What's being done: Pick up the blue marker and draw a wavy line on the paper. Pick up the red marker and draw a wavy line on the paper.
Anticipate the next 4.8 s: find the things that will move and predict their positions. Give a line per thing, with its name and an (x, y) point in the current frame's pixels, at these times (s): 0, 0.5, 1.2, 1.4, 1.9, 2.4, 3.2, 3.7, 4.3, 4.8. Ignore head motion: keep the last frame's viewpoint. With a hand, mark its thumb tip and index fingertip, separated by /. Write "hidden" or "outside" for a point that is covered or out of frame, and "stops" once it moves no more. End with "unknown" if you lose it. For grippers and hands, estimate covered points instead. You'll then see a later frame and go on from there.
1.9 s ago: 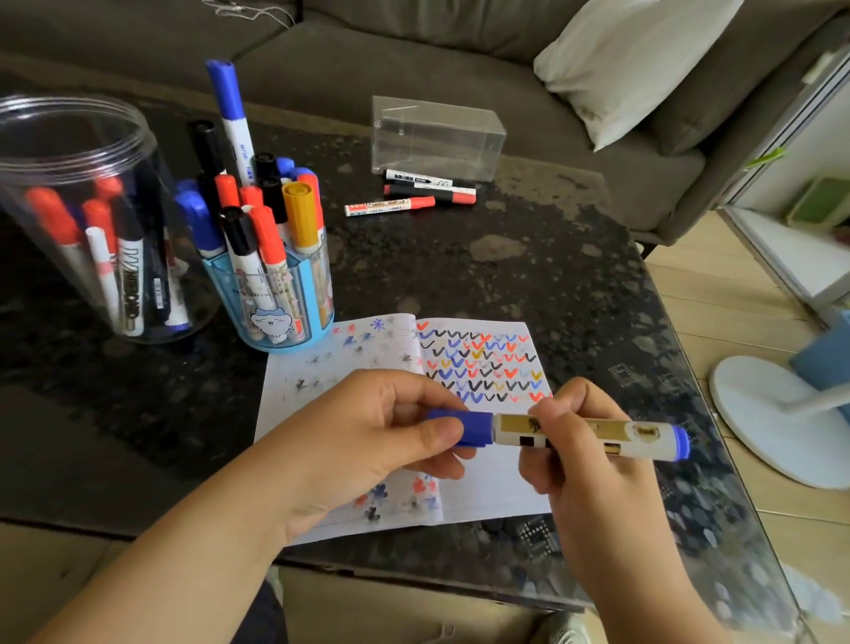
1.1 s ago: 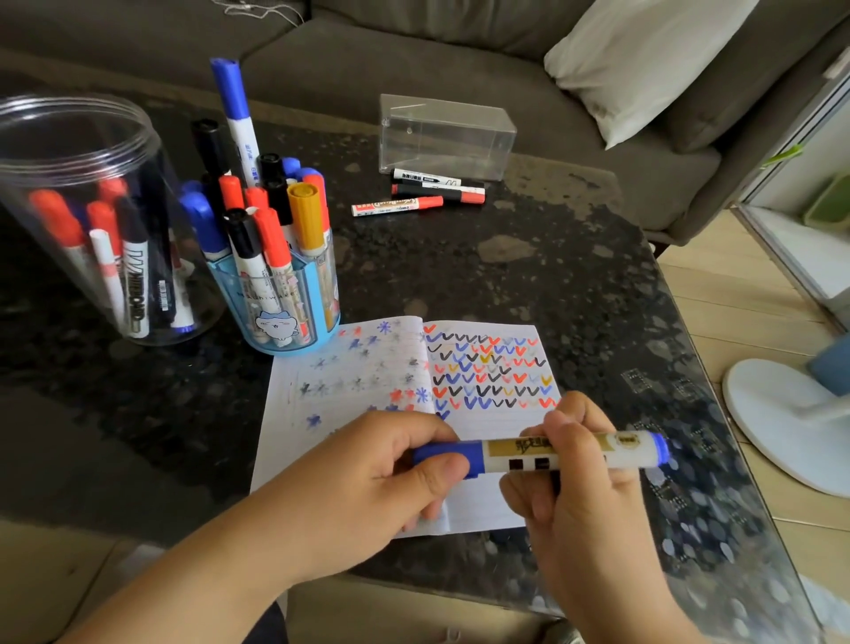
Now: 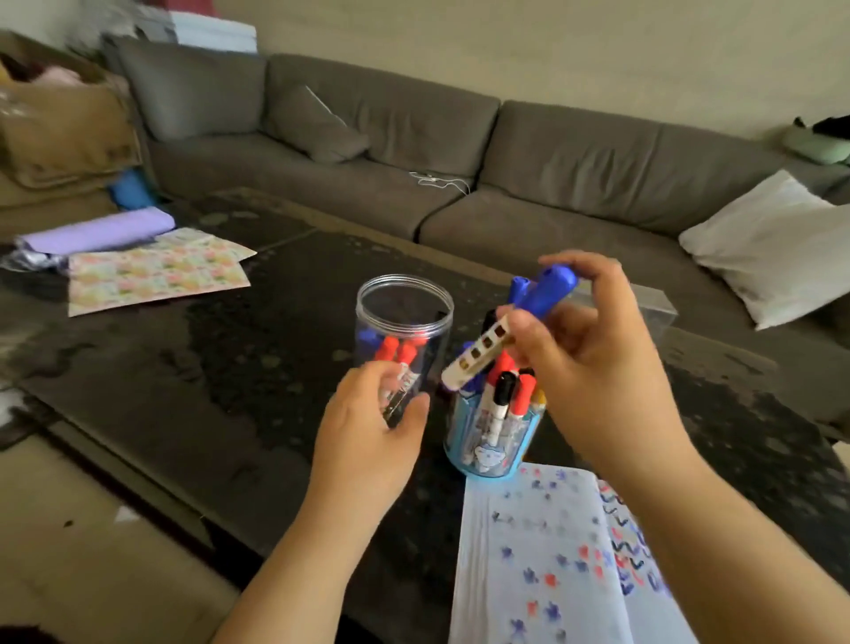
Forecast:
blue-capped marker with gold label: (509, 328) (412, 331) hidden hidden hidden hidden hidden hidden hidden hidden
red-capped marker with white barrel: (566, 361) (566, 361) (566, 361) (566, 361) (564, 360) (643, 403) outside outside outside (762, 635)
left hand: (427, 393)/(414, 370) (403, 382)/(393, 358) (589, 497)/(593, 476) (644, 461)/(645, 432) (621, 463)/(607, 448) (604, 476)/(601, 451) (725, 571)/(750, 603) (647, 512)/(656, 535) (631, 540)/(637, 572) (620, 554)/(614, 563)
right hand: (510, 312)/(538, 275) (415, 284)/(410, 292) (668, 447)/(657, 427) (656, 443)/(651, 416) (584, 364)/(578, 340) (636, 405)/(642, 397) (735, 602)/outside outside (752, 618)/(733, 597) (673, 583)/(697, 619)

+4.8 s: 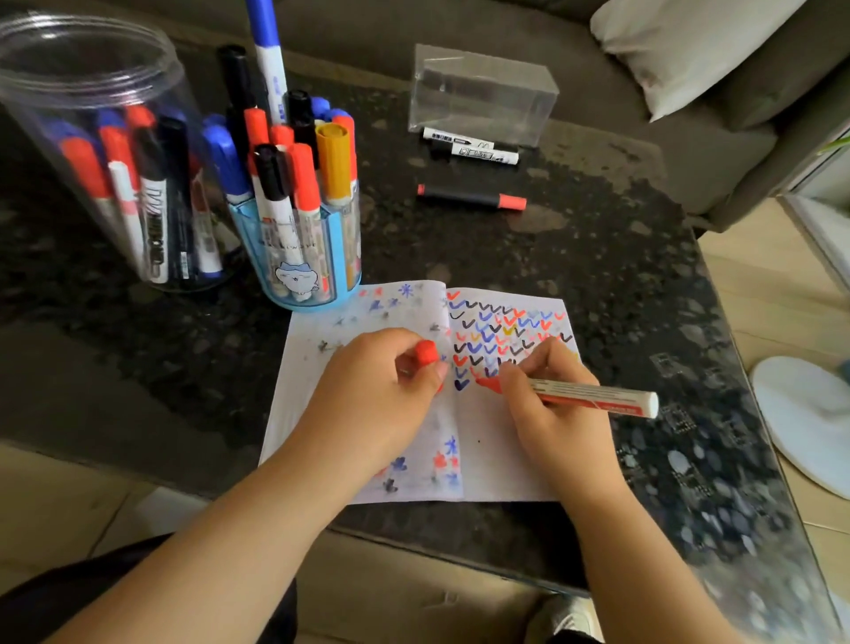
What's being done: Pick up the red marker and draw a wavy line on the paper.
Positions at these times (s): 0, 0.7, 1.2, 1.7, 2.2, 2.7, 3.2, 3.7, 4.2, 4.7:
red-capped marker with white barrel: (568, 394) (563, 392) (670, 401) (608, 372) (549, 343) (334, 331) outside (66, 129) hidden hidden
left hand: (444, 353)/(440, 362) (440, 358)/(437, 363) (453, 347)/(463, 330) (480, 394)/(494, 402) (464, 365)/(464, 399) (337, 308)/(329, 322) outside outside (375, 253)/(381, 221) (468, 247)/(477, 219)
right hand: (500, 368)/(520, 395) (503, 369)/(530, 395) (599, 363)/(566, 390) (537, 345)/(547, 393) (489, 311)/(516, 371) (368, 349)/(357, 312) unknown

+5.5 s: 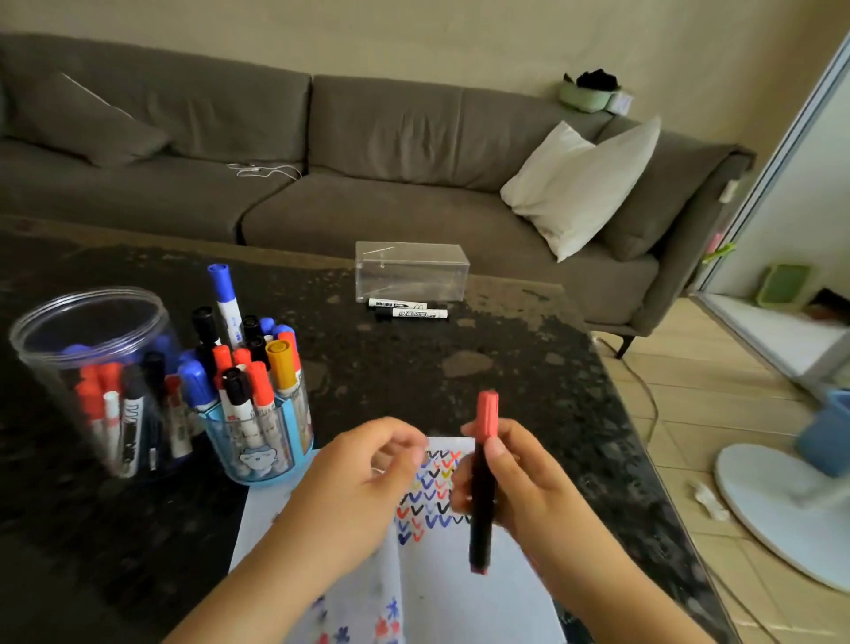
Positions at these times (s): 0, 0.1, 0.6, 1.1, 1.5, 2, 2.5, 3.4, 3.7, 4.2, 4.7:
red-capped marker with black barrel: (483, 482) (475, 550) (407, 581) (459, 592) (504, 530) (503, 538) (492, 538) (503, 507) (464, 478) (428, 484) (265, 431)
left hand: (420, 440)/(435, 444) (435, 466)/(449, 470) (396, 471)/(416, 493) (367, 461)/(372, 470) (394, 499)/(383, 509) (393, 510)/(379, 523) (395, 516)/(383, 519) (364, 502)/(388, 490) (367, 506)/(385, 516) (342, 508)/(359, 519) (211, 439)/(225, 435)
right hand: (478, 438)/(454, 439) (451, 478)/(426, 505) (389, 522)/(376, 567) (448, 536)/(430, 513) (453, 492)/(447, 516) (446, 519)/(463, 539) (441, 523)/(467, 549) (453, 475)/(458, 511) (404, 451)/(429, 496) (409, 459)/(432, 505) (329, 476)/(349, 478)

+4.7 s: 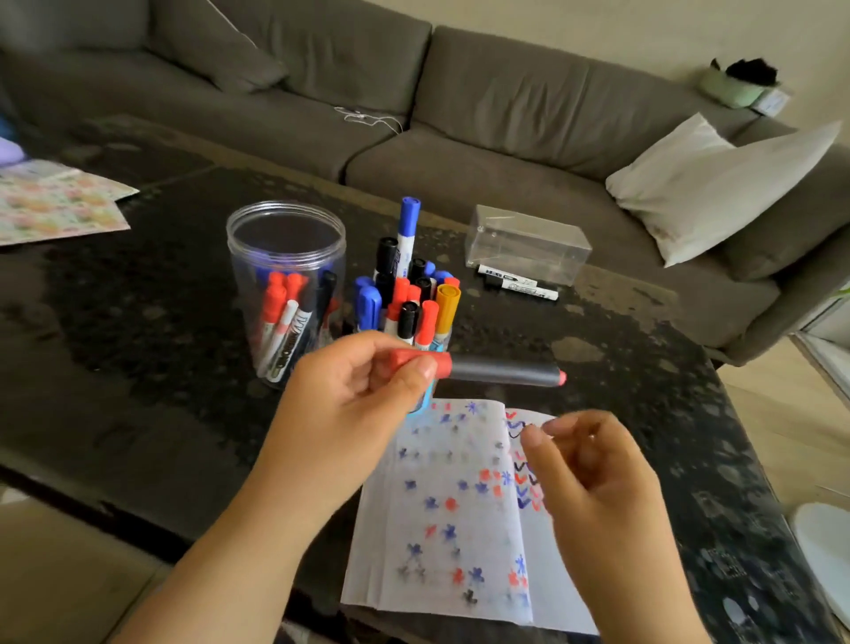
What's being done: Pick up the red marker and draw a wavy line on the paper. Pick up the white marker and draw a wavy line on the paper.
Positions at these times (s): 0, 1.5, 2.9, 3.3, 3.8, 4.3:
white marker with short black cap: (522, 288) (522, 288) (513, 298) (619, 443) (615, 569) (613, 564)
left hand: (438, 363)/(445, 363) (395, 362)/(403, 350) (508, 364)/(511, 346) (581, 364)/(593, 384) (618, 469)/(650, 514) (535, 442)/(532, 453)
right hand: (516, 425)/(530, 432) (474, 328)/(459, 304) (518, 298)/(513, 286) (603, 384)/(570, 415) (584, 495)/(580, 549) (593, 517)/(592, 479)

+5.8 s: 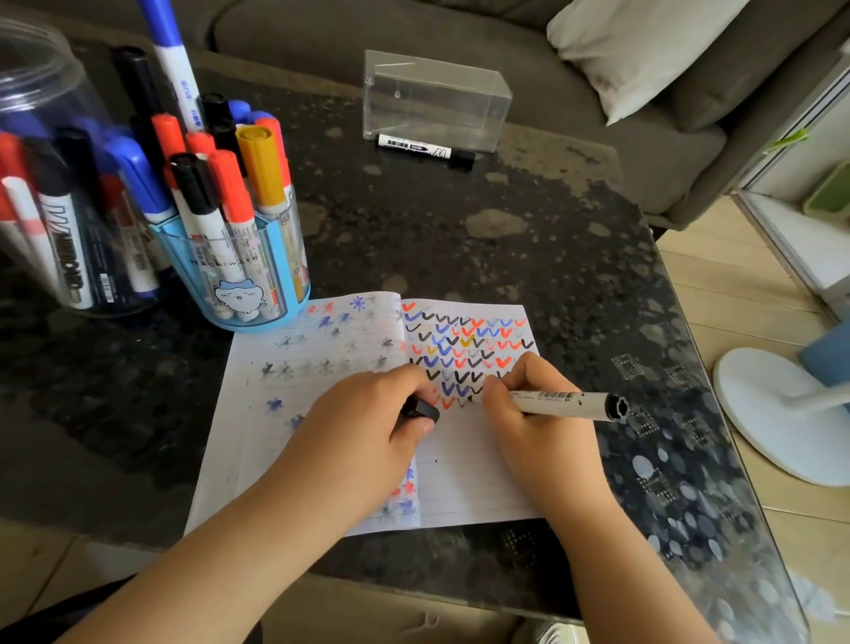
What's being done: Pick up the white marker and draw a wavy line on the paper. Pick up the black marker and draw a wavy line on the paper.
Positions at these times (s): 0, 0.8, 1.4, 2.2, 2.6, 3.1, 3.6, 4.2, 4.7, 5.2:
white marker with short black cap: (558, 404) (553, 384) (537, 361) hidden hidden hidden hidden hidden hidden hidden
black-capped marker with white barrel: (425, 150) (425, 150) (425, 150) (425, 150) (425, 150) (425, 150) (425, 150) (425, 150) (425, 153) (565, 189)
left hand: (443, 406)/(448, 384) (431, 375)/(458, 371) (432, 387)/(456, 401) unknown
right hand: (488, 381)/(516, 411) (512, 353)/(531, 398) (454, 330)/(484, 384) unknown

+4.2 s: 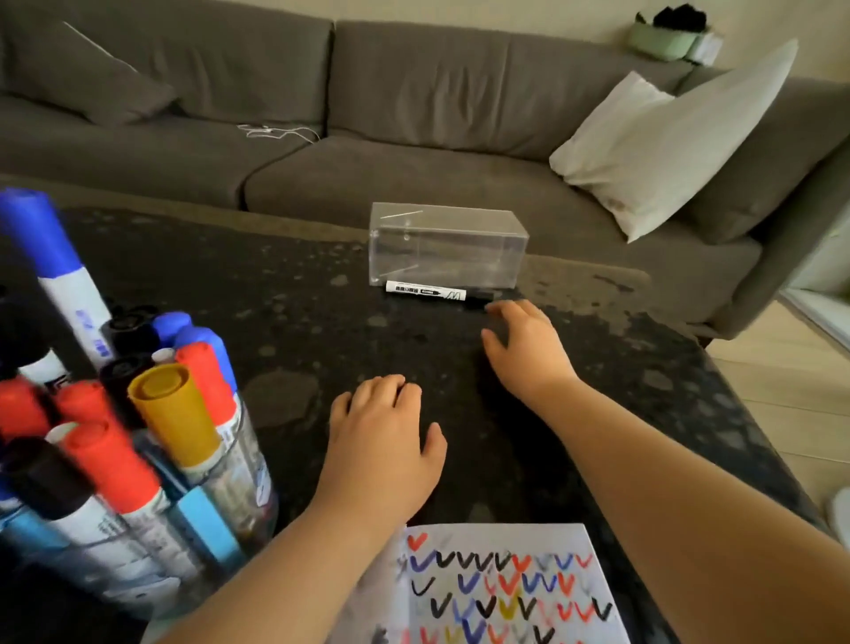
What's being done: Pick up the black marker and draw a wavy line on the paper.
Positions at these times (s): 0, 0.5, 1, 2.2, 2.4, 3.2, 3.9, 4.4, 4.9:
black-capped marker with white barrel: (438, 292) (437, 299) (656, 458) hidden hidden outside outside hidden hidden
left hand: (440, 409)/(424, 364) (442, 410)/(424, 363) (474, 393)/(495, 377) unknown
right hand: (484, 327)/(488, 301) (465, 306)/(468, 296) (615, 356)/(585, 350) unknown

